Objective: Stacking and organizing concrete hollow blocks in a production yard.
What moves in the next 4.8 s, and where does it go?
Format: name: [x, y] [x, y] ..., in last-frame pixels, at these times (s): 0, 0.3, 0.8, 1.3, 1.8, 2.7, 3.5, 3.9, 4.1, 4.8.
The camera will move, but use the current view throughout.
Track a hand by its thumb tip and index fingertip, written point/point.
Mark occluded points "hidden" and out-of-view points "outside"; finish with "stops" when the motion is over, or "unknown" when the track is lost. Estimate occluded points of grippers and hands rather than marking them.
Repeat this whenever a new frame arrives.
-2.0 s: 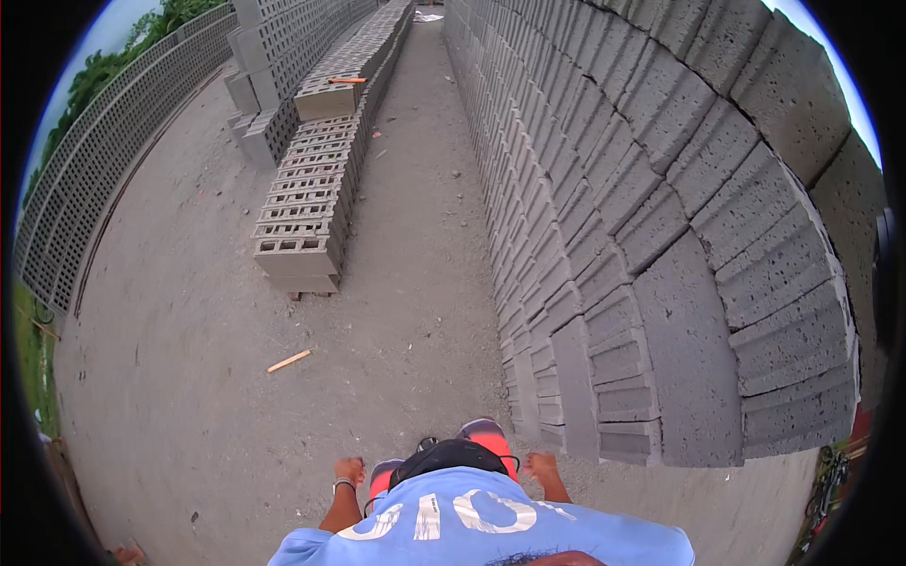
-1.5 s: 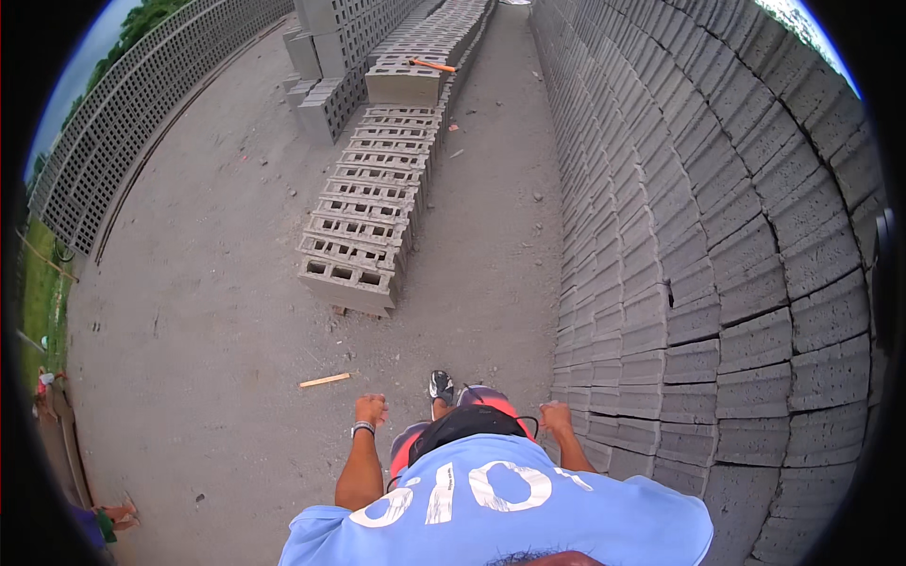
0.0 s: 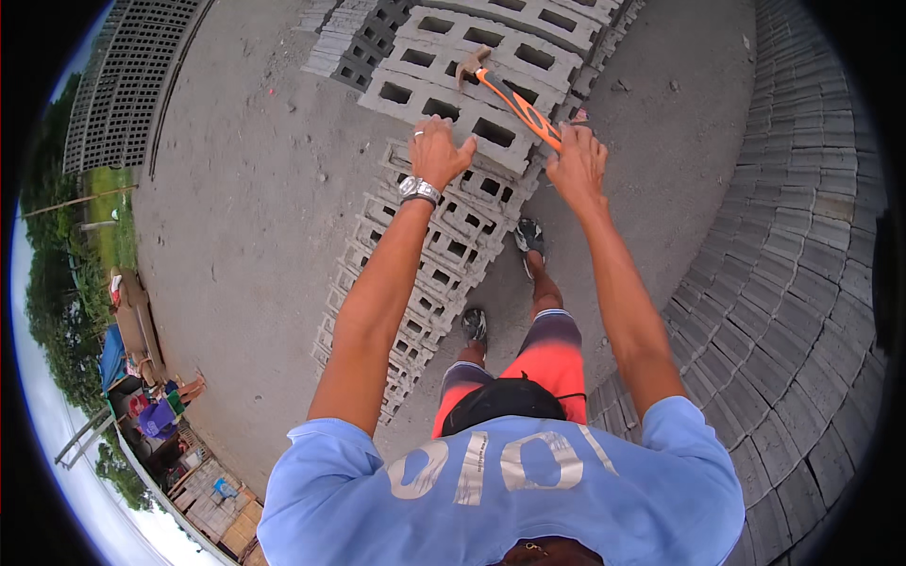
orange-handled claw hammer: [512, 102] [520, 96] [603, 193] [566, 199] [573, 209] [546, 76] stops
gray three-hole concrete block: [442, 113] [450, 115] [444, 155] [441, 163] [441, 159] [444, 135] [432, 129] [459, 206] [472, 235] [492, 232]
left hand: [471, 140]/[448, 125] [485, 133]/[458, 126] [435, 190]/[415, 187] [433, 201]/[413, 206] [433, 200]/[413, 205] [464, 148]/[442, 147] [375, 112]/[353, 109] [382, 226]/[362, 234] [404, 255]/[388, 268] [414, 250]/[402, 261]
right hand: [557, 153]/[566, 129] [550, 140]/[557, 124] [595, 214]/[578, 224] [573, 211]/[548, 221] [573, 218]/[548, 229] [555, 99]/[571, 94] [496, 155]/[513, 174] [539, 203]/[556, 215] [549, 227]/[564, 234] [571, 198]/[557, 203]

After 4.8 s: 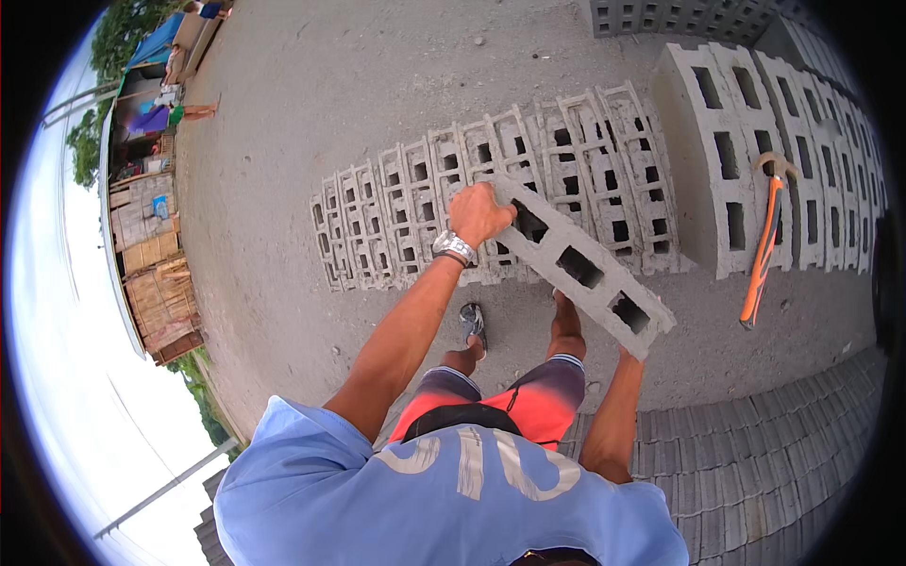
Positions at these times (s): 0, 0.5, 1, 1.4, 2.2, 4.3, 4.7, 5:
gray three-hole concrete block: [578, 266] [510, 328] [293, 348] [244, 359] [213, 391] [214, 512] stops
left hand: [501, 207]/[479, 201] [403, 325]/[401, 322] [286, 394]/[292, 395] [258, 398]/[267, 402] [220, 421]/[224, 425] [203, 542]/[214, 553] [206, 553]/[215, 564] [206, 538]/[205, 546]
right hand: [650, 299]/[636, 286] [627, 321]/[638, 302] [298, 285]/[308, 273] [221, 305]/[228, 304] [201, 364]/[207, 367] [201, 496]/[203, 503] stops

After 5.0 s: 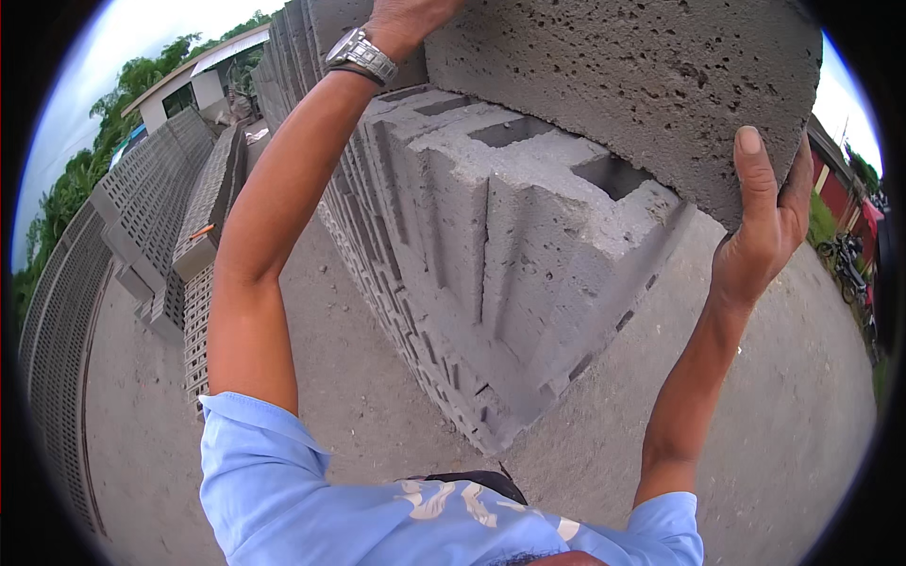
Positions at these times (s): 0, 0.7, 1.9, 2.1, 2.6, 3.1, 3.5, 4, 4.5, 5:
gray three-hole concrete block: [630, 85] [661, 88] hidden hidden hidden hidden hidden hidden hidden hidden
left hand: outside outside [282, 487]/[288, 495] [272, 415]/[278, 421] [236, 378]/[241, 382] [218, 323]/[221, 326] [196, 255]/[198, 260] stops
right hand: [759, 136]/[775, 109] [730, 118]/[765, 89] [456, 449]/[458, 452] [420, 365]/[425, 370] [285, 297]/[290, 301] [293, 272]/[296, 277] [244, 235]/[248, 236] [214, 236]/[212, 233] [206, 223]/[210, 224] [208, 229]/[213, 230]

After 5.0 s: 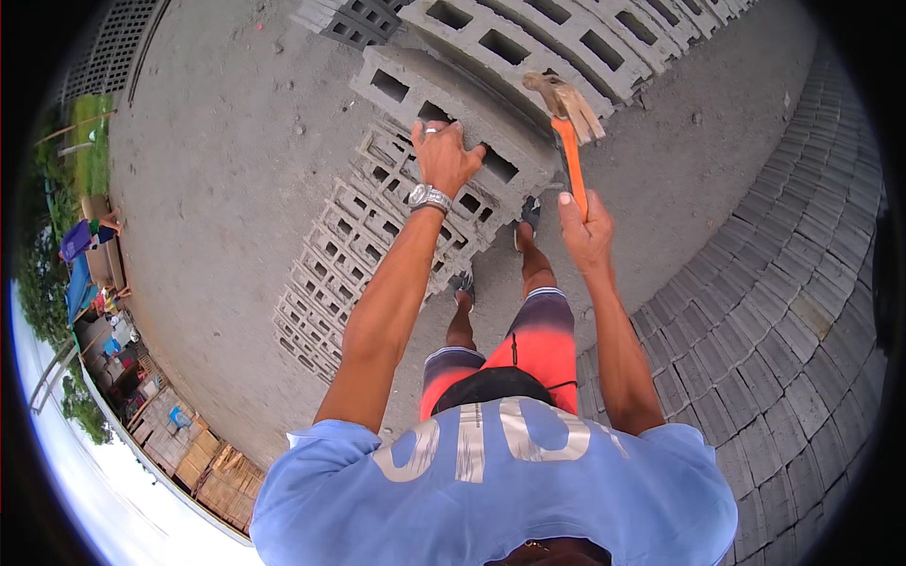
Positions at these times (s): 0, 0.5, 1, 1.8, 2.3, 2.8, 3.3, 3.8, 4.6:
orange-handled claw hammer: [571, 156] [592, 228] [602, 241] [574, 223] [583, 65] [595, 85] stops
gray three-hole concrete block: [453, 120] [436, 144] [430, 140] [427, 136] [449, 103] [441, 103] [462, 168] [481, 229] [462, 221]
left hand: [480, 147]/[456, 129] [440, 185]/[420, 173] [434, 185]/[415, 171] [437, 177]/[416, 167] [486, 127]/[460, 111] [377, 60]/[354, 51] [370, 152]/[347, 161] [398, 216]/[378, 226] [387, 215]/[370, 221]
right hand: [564, 195]/[570, 207] [591, 228]/[566, 233] [592, 232]/[568, 232] [574, 223]/[552, 234] [591, 101]/[609, 90] [507, 150]/[524, 165] [551, 200]/[558, 209] [569, 244]/[579, 254] [584, 218]/[561, 218]

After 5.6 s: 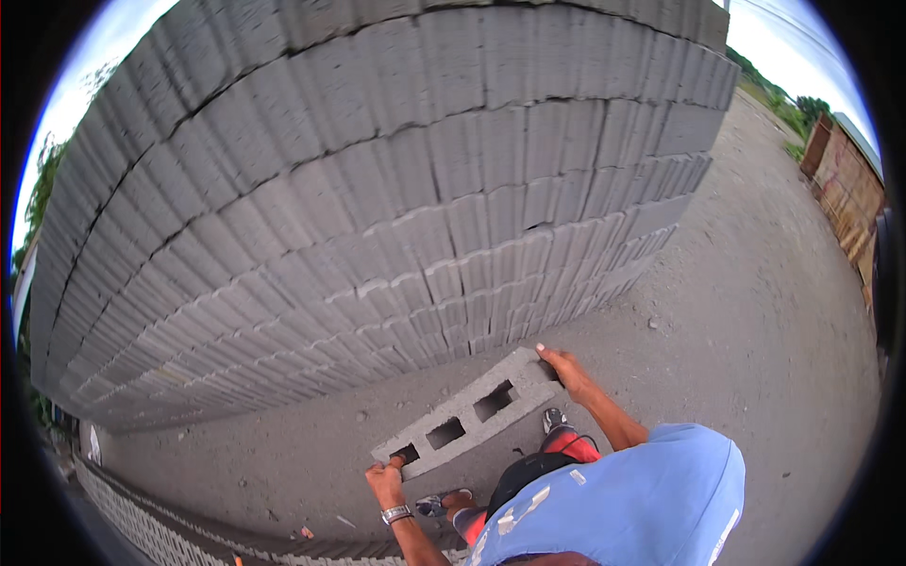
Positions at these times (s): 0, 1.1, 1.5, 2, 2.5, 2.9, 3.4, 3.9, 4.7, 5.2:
gray three-hole concrete block: [456, 422] [736, 273] [764, 229] [774, 127] [755, 58] [721, 38] [714, 38] [718, 35] [695, 26] hidden
left hand: [401, 461]/[391, 477] [702, 241]/[688, 244] [737, 193]/[729, 192] [790, 90]/[779, 89] [759, 16]/[740, 8] outside outside [710, 20]/[707, 2] [723, 59]/[718, 45] [702, 381]/[703, 389]
right hand: [541, 351]/[538, 364] [786, 300]/[776, 298] [793, 265]/[784, 263] [779, 174]/[769, 166] [763, 80]/[751, 73] [747, 46]/[733, 40] [736, 48]/[716, 44] [736, 44]/[724, 29] [727, 39]/[711, 25] unknown

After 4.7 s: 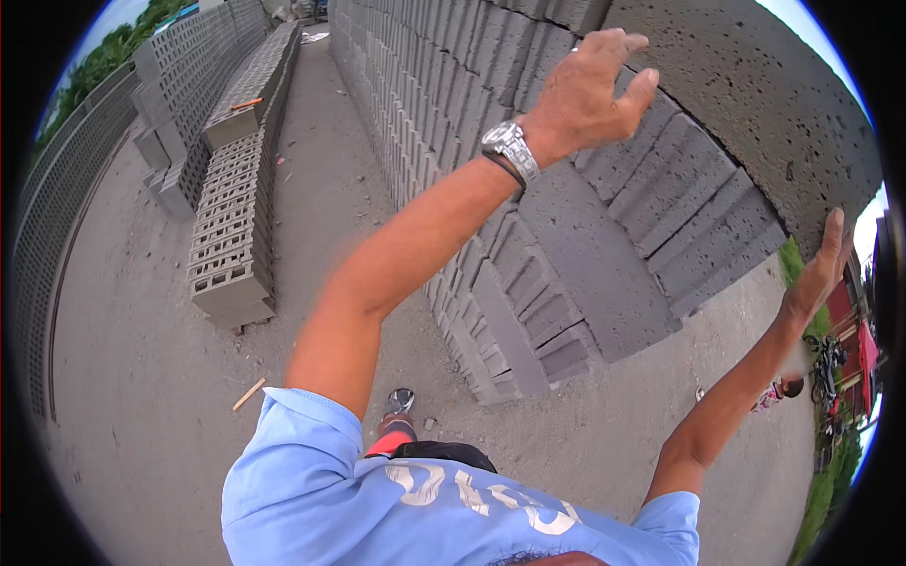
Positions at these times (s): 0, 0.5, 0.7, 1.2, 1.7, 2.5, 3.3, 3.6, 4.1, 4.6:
left hand: [642, 78]/[632, 39] [299, 405]/[293, 412] [287, 409]/[287, 413] [291, 266]/[294, 276] [273, 245]/[277, 250] [258, 159]/[261, 164] [265, 164]/[271, 168] [295, 148]/[303, 149] [277, 145]/[283, 150] [285, 155]/[291, 158]

